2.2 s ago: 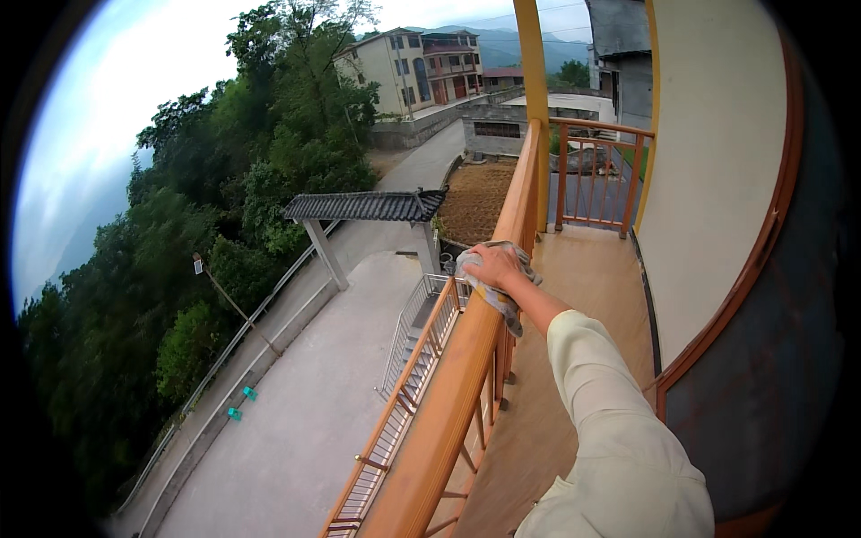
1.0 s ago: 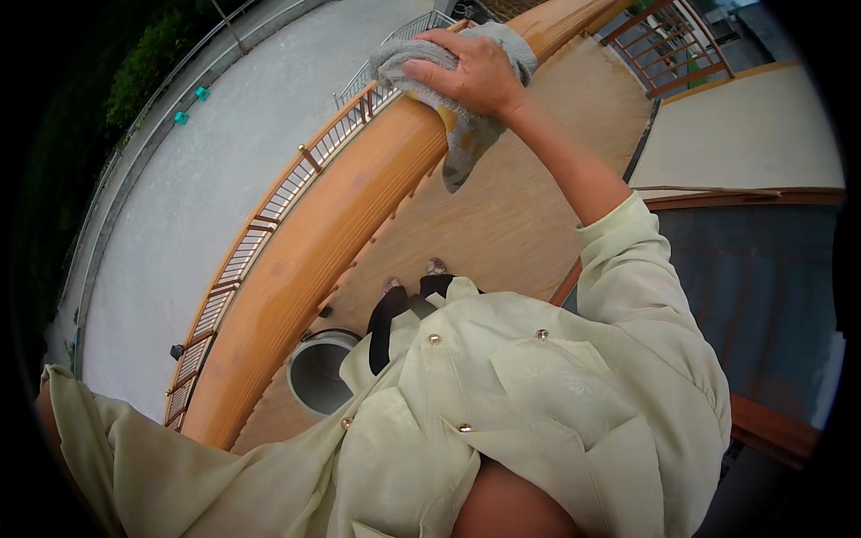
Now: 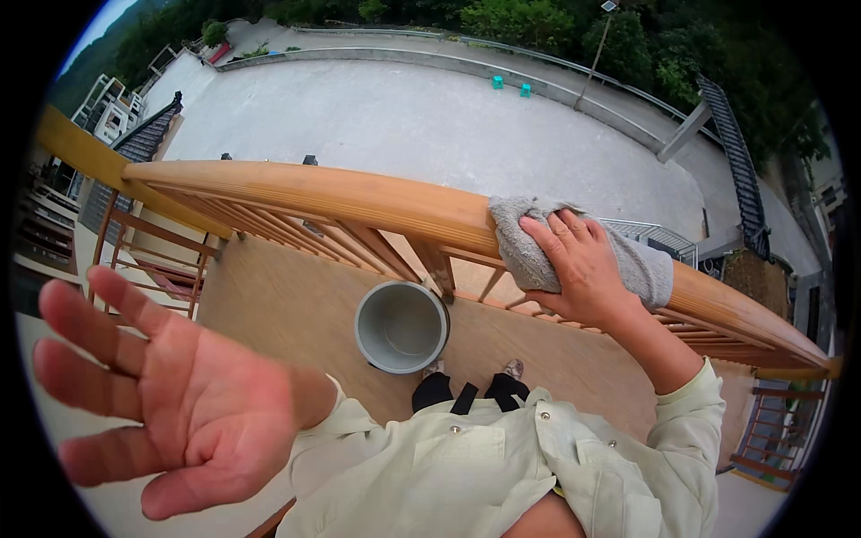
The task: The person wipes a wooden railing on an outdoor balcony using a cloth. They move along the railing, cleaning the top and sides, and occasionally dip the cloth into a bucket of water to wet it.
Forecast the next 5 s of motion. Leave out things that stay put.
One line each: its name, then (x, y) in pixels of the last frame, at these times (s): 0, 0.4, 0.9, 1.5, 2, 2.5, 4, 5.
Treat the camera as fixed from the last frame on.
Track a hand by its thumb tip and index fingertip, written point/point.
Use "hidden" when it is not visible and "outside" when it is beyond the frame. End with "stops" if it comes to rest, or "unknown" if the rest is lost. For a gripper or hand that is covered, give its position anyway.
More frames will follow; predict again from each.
gray cleaning cloth: (572, 250) (348, 195) (386, 204) (513, 273) (582, 294) (581, 291) (723, 335) (648, 346)
right hand: (542, 290)/(535, 221) (322, 214)/(290, 176) (348, 231)/(323, 222) (501, 265)/(503, 237) (546, 281)/(542, 250) (570, 275)/(567, 263) (716, 338)/(733, 328) (649, 329)/(645, 333)

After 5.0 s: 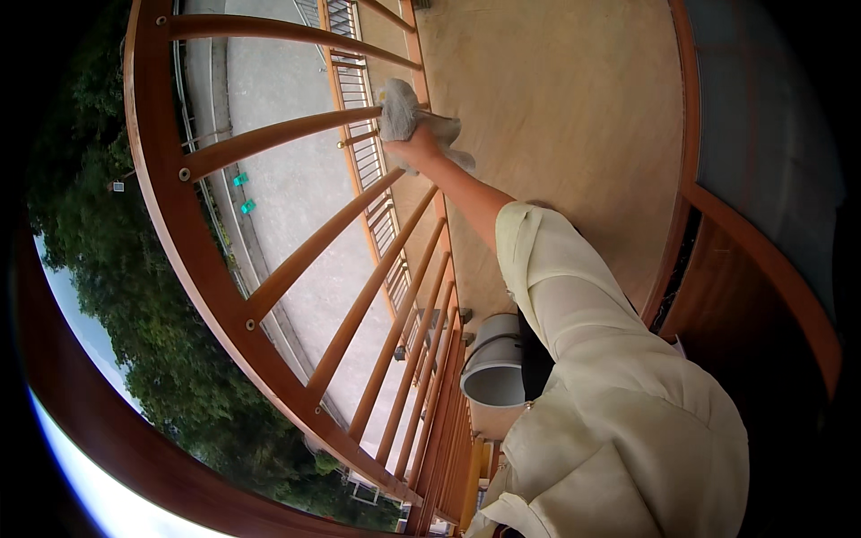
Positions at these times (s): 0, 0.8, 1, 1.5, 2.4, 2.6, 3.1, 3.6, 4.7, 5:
gray cleaning cloth: (410, 121) (396, 180) (417, 153) (291, 354) (476, 327) (495, 313) (405, 240) (429, 193) (450, 184) (424, 124)
left hand: outside/(309, 520) (307, 534)/(303, 509) (303, 531)/(300, 508) outside/(306, 519) (446, 350)/(461, 324) (470, 324)/(461, 313) (398, 255)/(390, 226) (430, 183)/(414, 179) (436, 172)/(436, 165) (413, 133)/(410, 129)
right hand: (381, 151)/(392, 137) (370, 200)/(375, 178) (405, 179)/(412, 156) (326, 409)/(293, 371) (466, 373)/(451, 332) (513, 340)/(506, 305) (527, 282)/(526, 259) (524, 259)/(521, 250) (531, 245)/(524, 245) (532, 247)/(525, 247)

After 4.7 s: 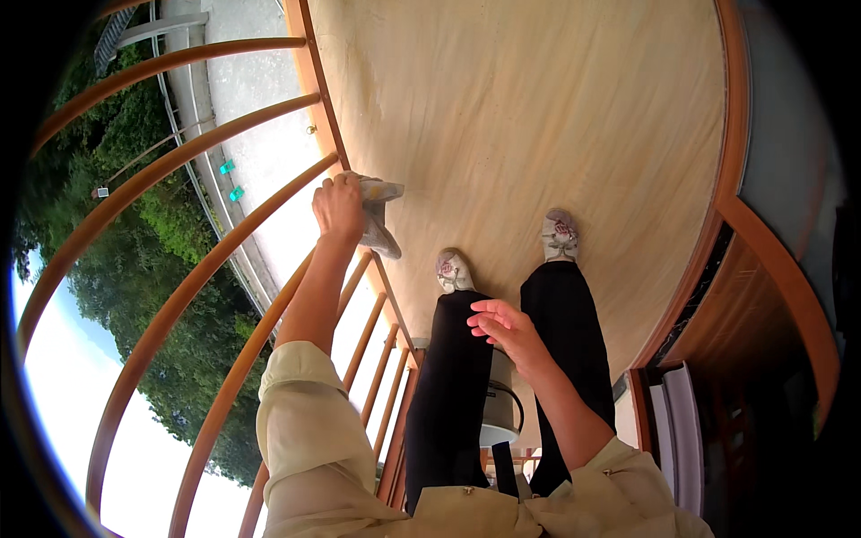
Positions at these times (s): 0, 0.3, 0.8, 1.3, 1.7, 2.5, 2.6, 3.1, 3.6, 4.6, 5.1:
gray cleaning cloth: (371, 208) (331, 123) (327, 119) (348, 164) (379, 271) (338, 250) (324, 278) (213, 428) (225, 430) (292, 494) (275, 521)
left hand: (348, 194)/(349, 183) (314, 140)/(311, 133) (303, 139)/(301, 128) (352, 198)/(352, 194) (387, 285)/(387, 282) (311, 276)/(302, 257) (286, 312)/(274, 291) (197, 455)/(187, 440) (212, 441)/(206, 433) outside outside
right hand: (485, 315)/(477, 307) (485, 321)/(478, 312) (483, 314)/(473, 305) (486, 302)/(477, 294) (486, 306)/(476, 297) (503, 304)/(496, 293) (527, 310)/(522, 299) (591, 363)/(583, 344) (481, 462)/(474, 428) (263, 478)/(247, 475) (257, 512)/(249, 497)

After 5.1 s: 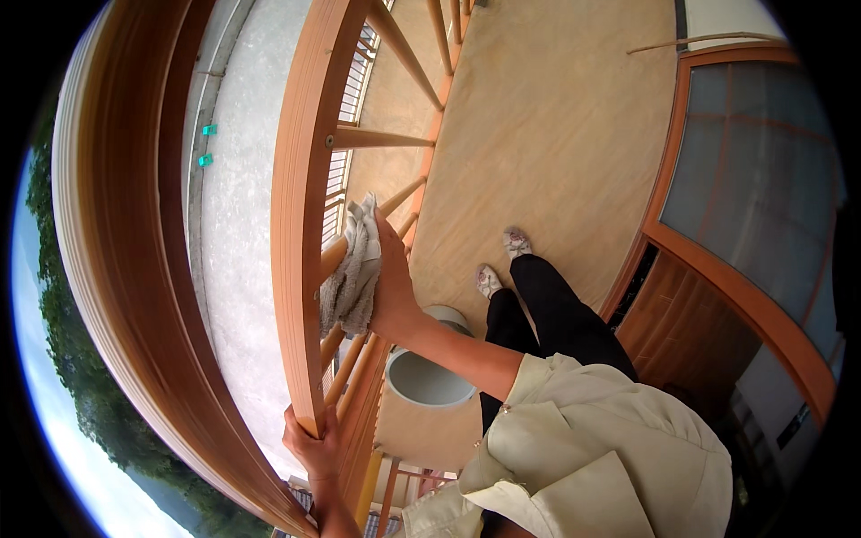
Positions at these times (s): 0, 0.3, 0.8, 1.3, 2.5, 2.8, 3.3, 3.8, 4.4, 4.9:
gray cleaning cloth: (352, 269) (356, 258) (370, 234) (387, 213) (398, 234) (364, 295) (414, 217) (366, 305) (372, 296) (403, 255)
left hand: (327, 410)/(306, 407) (330, 414)/(306, 408) (326, 407)/(303, 406) (320, 405)/(303, 402) (320, 452)/(309, 451) (321, 451)/(314, 452) (302, 455)/(294, 458) (307, 454)/(291, 448) (310, 455)/(288, 447) (305, 464)/(283, 459)
right hand: (354, 239)/(354, 222) (340, 256)/(332, 223) (364, 239)/(373, 197) (374, 214)/(381, 190) (391, 240)/(396, 224) (350, 300)/(356, 286) (404, 221)/(410, 206) (360, 319)/(366, 299) (370, 306)/(371, 287) (400, 264)/(398, 250)

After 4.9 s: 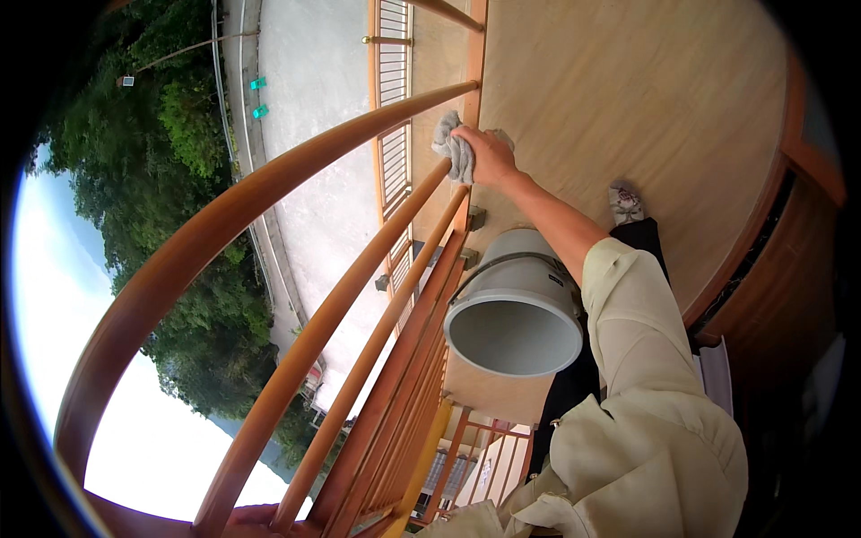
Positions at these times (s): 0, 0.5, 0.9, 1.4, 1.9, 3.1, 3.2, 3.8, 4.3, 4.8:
gray cleaning cloth: (457, 145) (238, 479) (350, 389) (375, 321) (457, 193) (490, 94) (483, 86) (467, 56) (465, 217) (457, 223)
left hand: (261, 520)/(236, 501) (260, 507)/(236, 481) (282, 517)/(259, 489) outside/(257, 504) outside/(272, 510) (267, 530)/(271, 498) (267, 529)/(270, 497) (265, 537)/(266, 505) outside/(252, 527) outside/(250, 525)
right hand: (455, 161)/(448, 138) (232, 475)/(203, 489) (334, 403)/(325, 374) (367, 324)/(357, 309) (457, 185)/(450, 179) (489, 98)/(515, 91) (484, 101)/(505, 88) (477, 72)/(473, 48) (451, 229)/(463, 206) (444, 225)/(444, 225)

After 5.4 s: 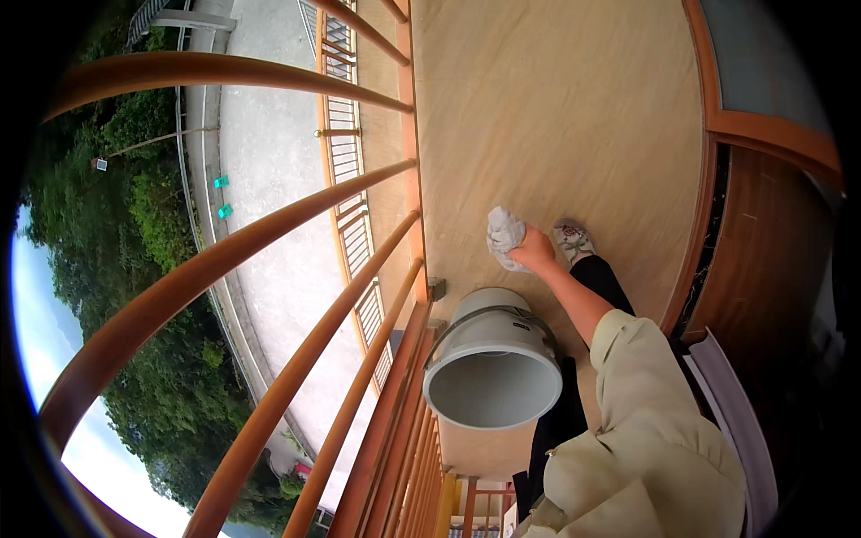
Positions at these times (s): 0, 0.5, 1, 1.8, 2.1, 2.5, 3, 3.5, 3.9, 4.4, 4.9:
gray cleaning cloth: (507, 238) (547, 338) (598, 392) (596, 309) (664, 238) (719, 258) (459, 282) (442, 281) (451, 326) (437, 317) (447, 327)
gray plastic bucket: (492, 362) (492, 362) (490, 377) (509, 329) (570, 263) (606, 241) stops
left hand: outside outside (463, 457)/(440, 451) (468, 388)/(458, 379) (512, 326)/(498, 320) (562, 323)/(550, 309) (530, 403)/(527, 392) (538, 417)/(537, 402) (539, 417)/(537, 398) (538, 421)/(537, 402) (541, 431)/(543, 413)
right hand: (510, 253)/(515, 230) (554, 367)/(545, 338) (602, 408)/(592, 381) (601, 326)/(593, 302) (667, 252)/(660, 230) (723, 281)/(721, 248) (455, 289)/(457, 272) (441, 290)/(449, 270) (455, 330)/(455, 311) (438, 328)/(430, 308) (446, 335)/(448, 323)

